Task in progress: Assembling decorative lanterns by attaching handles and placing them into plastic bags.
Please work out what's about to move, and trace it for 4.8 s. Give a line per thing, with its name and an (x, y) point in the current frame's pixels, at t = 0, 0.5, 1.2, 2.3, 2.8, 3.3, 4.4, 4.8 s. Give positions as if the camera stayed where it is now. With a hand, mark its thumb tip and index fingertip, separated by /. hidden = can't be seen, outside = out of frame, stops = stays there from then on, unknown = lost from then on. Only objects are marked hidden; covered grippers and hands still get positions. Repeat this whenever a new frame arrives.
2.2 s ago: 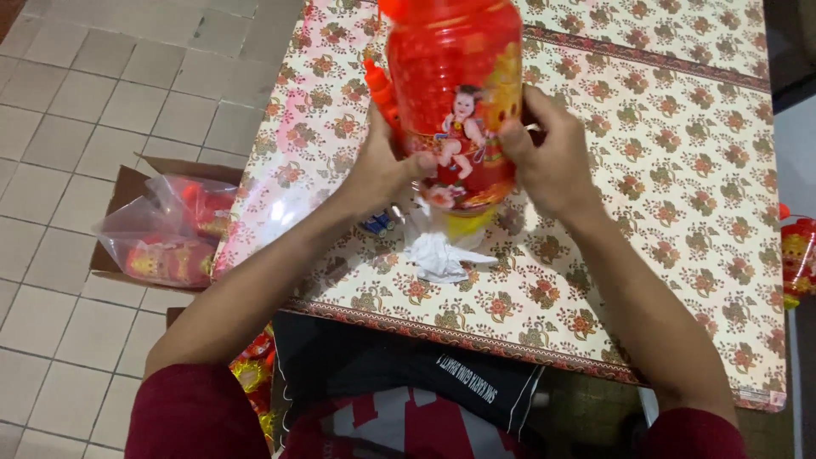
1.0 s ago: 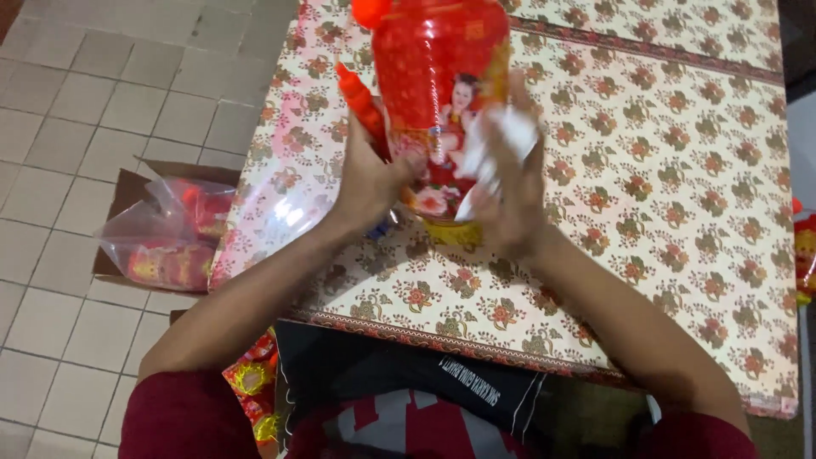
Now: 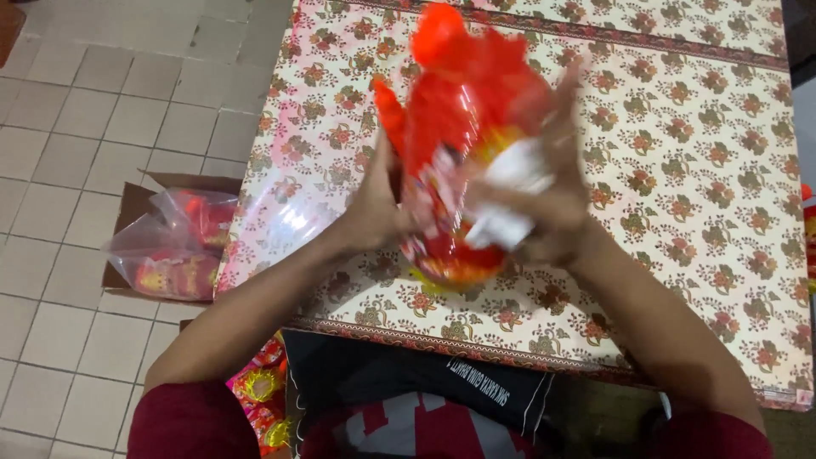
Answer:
large red printed lantern: (469, 159) (486, 165) (501, 175) (450, 140) (483, 179) (487, 159) (438, 121) (469, 179)
crumpled white tissue: (513, 189) (601, 103) (618, 95) (474, 171) (601, 110) (600, 139) (434, 259) (576, 121)
left hand: (438, 223)/(424, 116) (460, 224)/(433, 111) (453, 198)/(466, 145) (429, 172)/(403, 96) (438, 227)/(456, 139) (461, 245)/(441, 120) (392, 136)/(417, 114) (432, 177)/(431, 124)
right hand: (552, 136)/(562, 73) (554, 128)/(571, 81) (587, 100)/(572, 72) (451, 185)/(480, 114) (579, 111)/(592, 38) (496, 188)/(542, 98) (417, 242)/(394, 218) (537, 152)/(523, 135)

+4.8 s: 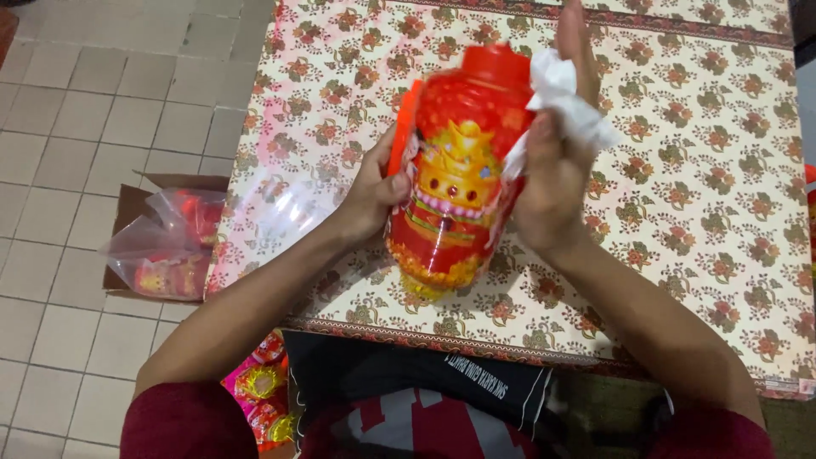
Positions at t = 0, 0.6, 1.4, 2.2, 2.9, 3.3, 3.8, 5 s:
large red printed lantern: (456, 172) (451, 155) (435, 126) (441, 125) (411, 105) (469, 171) (476, 150) (505, 174)
crumpled white tissue: (564, 108) (518, 139) (495, 159) (459, 208) (428, 220) (599, 108) (588, 89) (593, 90)
left hand: (418, 171)/(418, 116) (394, 151)/(447, 137) (376, 133)/(425, 110) (385, 132)/(414, 104) (362, 100)/(403, 80) (404, 184)/(443, 139) (438, 224)/(390, 117) (444, 241)/(417, 135)
right hand: (525, 142)/(511, 124) (509, 118)/(543, 33) (475, 160)/(483, 113) (402, 192)/(422, 149) (434, 236)/(422, 153) (576, 138)/(509, 88) (553, 137)/(515, 131) (537, 164)/(499, 82)

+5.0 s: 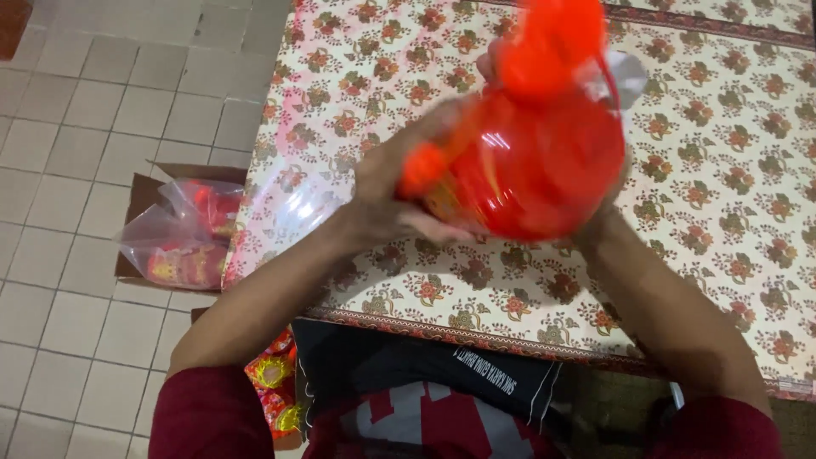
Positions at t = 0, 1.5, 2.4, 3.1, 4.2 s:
large red printed lantern: (529, 163) (416, 88) (377, 69) (414, 91) (395, 148)
crumpled white tissue: (622, 79) (489, 184) (492, 149) (496, 134) (486, 130)
left hand: (465, 230)/(444, 122) (334, 84)/(430, 69) (328, 70)/(313, 33) (393, 99)/(369, 50) (335, 105)/(332, 69)
right hand: (562, 153)/(525, 70) (460, 170)/(512, 128) (494, 154)/(496, 125) (467, 172)/(478, 94) (590, 145)/(615, 78)

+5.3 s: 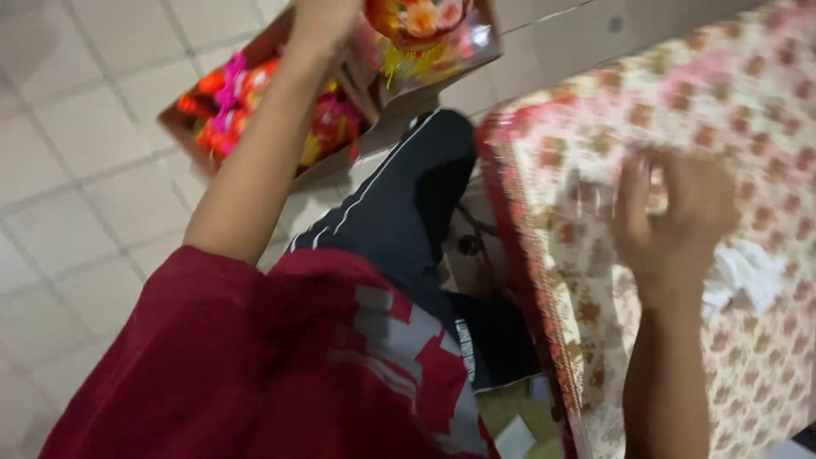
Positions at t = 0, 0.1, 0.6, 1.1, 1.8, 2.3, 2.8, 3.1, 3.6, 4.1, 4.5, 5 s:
large red printed lantern: (418, 18) (381, 16) outside outside (494, 31) stops
small red lantern with pink top: hidden hidden (286, 115) (286, 115) (291, 102) (301, 114) (251, 69) (271, 1) outside outside (796, 192) (812, 167)
orange handle tube: hidden hidden hidden hidden hidden hidden hidden (396, 175) (726, 351) (723, 328) (733, 349) (737, 318)
left hand: outside (388, 8)/outside (433, 56)/outside (418, 86)/(393, 42) (342, 142)/(320, 88) (309, 137)/(285, 92) (209, 31)/(222, 19) outside outside outside/(800, 203) outside/(793, 158) (700, 314)/(798, 334)
right hand: (647, 159)/(633, 165) (581, 92)/(569, 93) (465, 30)/(458, 39) (473, 21)/(463, 31) (475, 22)/(464, 36) (473, 46)/(469, 47) (467, 64)/(486, 95) (576, 141)/(457, 73) (779, 318)/(803, 286) (798, 320)/outside outside/(799, 303) (738, 317)/(775, 284)

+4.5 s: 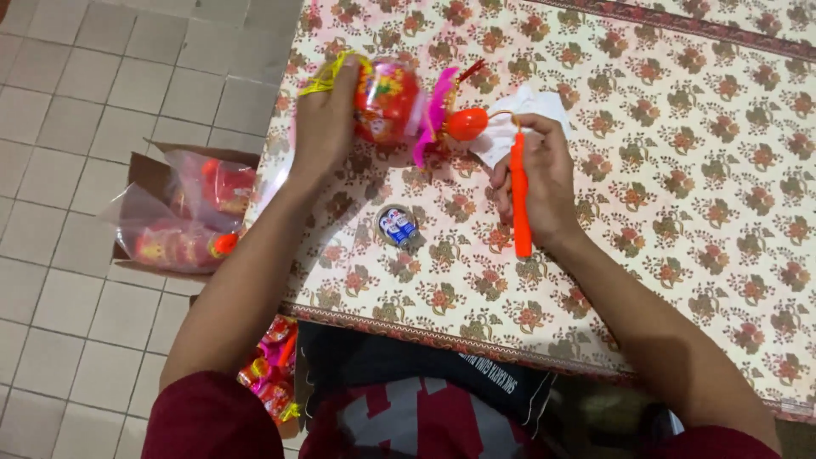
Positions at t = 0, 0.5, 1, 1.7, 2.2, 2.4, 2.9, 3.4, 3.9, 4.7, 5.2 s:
small red lantern with pink top: (389, 102) (369, 82) stops
orange handle tube: (522, 204) (487, 190) (477, 183) (487, 169) (486, 167) (483, 172) (485, 175) (515, 159) (463, 179) (421, 149) (427, 145)
blue and white AA battery: (402, 224) (402, 224) (402, 224) (402, 224) (402, 224) (402, 224) (402, 224) (402, 224) (410, 228) (425, 234) (477, 190)
left hand: (353, 62)/(371, 85) (485, 205)/(504, 167) (461, 171)/(469, 165) (465, 170)/(467, 148) (463, 170)/(467, 149) (457, 171)/(455, 153) (458, 163)/(456, 147) (447, 154)/(447, 138) (466, 190)/(469, 173) (435, 161)/(434, 123) (432, 146)/(431, 109)
right hand: (534, 133)/(515, 123) (475, 196)/(481, 137) (476, 199)/(481, 170) (491, 176)/(496, 156) (495, 178)/(499, 157) (489, 184)/(500, 172) (485, 186)/(490, 163) (523, 184)/(524, 143) (466, 208)/(471, 197) (438, 242)/(432, 224) (486, 199)/(501, 184)

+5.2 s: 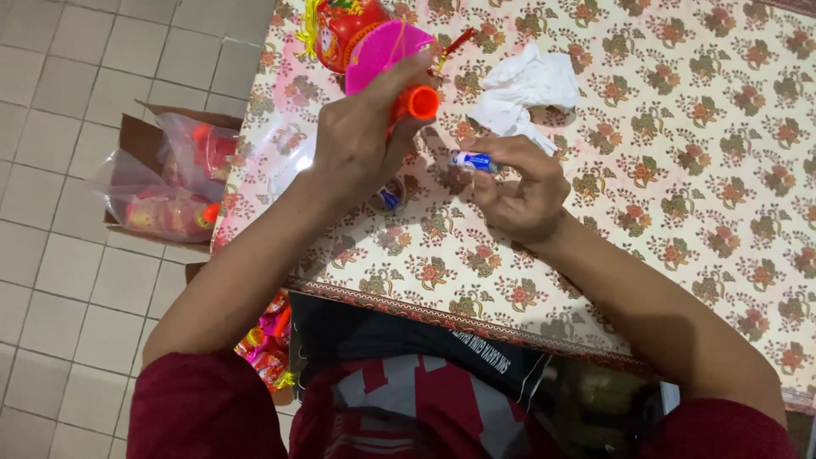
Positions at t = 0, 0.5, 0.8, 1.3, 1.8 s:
orange handle tube: (416, 105) (458, 143) (452, 146) (454, 146) (437, 116)
blue and white AA battery: (473, 161) (512, 146) (490, 164) (475, 163) hidden
left hand: (422, 107)/(420, 63) (450, 149)/(444, 139) (445, 145)/(434, 146) (454, 151)/(444, 140) (441, 126)/(438, 97)
right hand: (480, 169)/(497, 152) (521, 158)/(547, 155) (502, 182)/(497, 175) (473, 173)/(476, 169) (467, 171)/(475, 137)

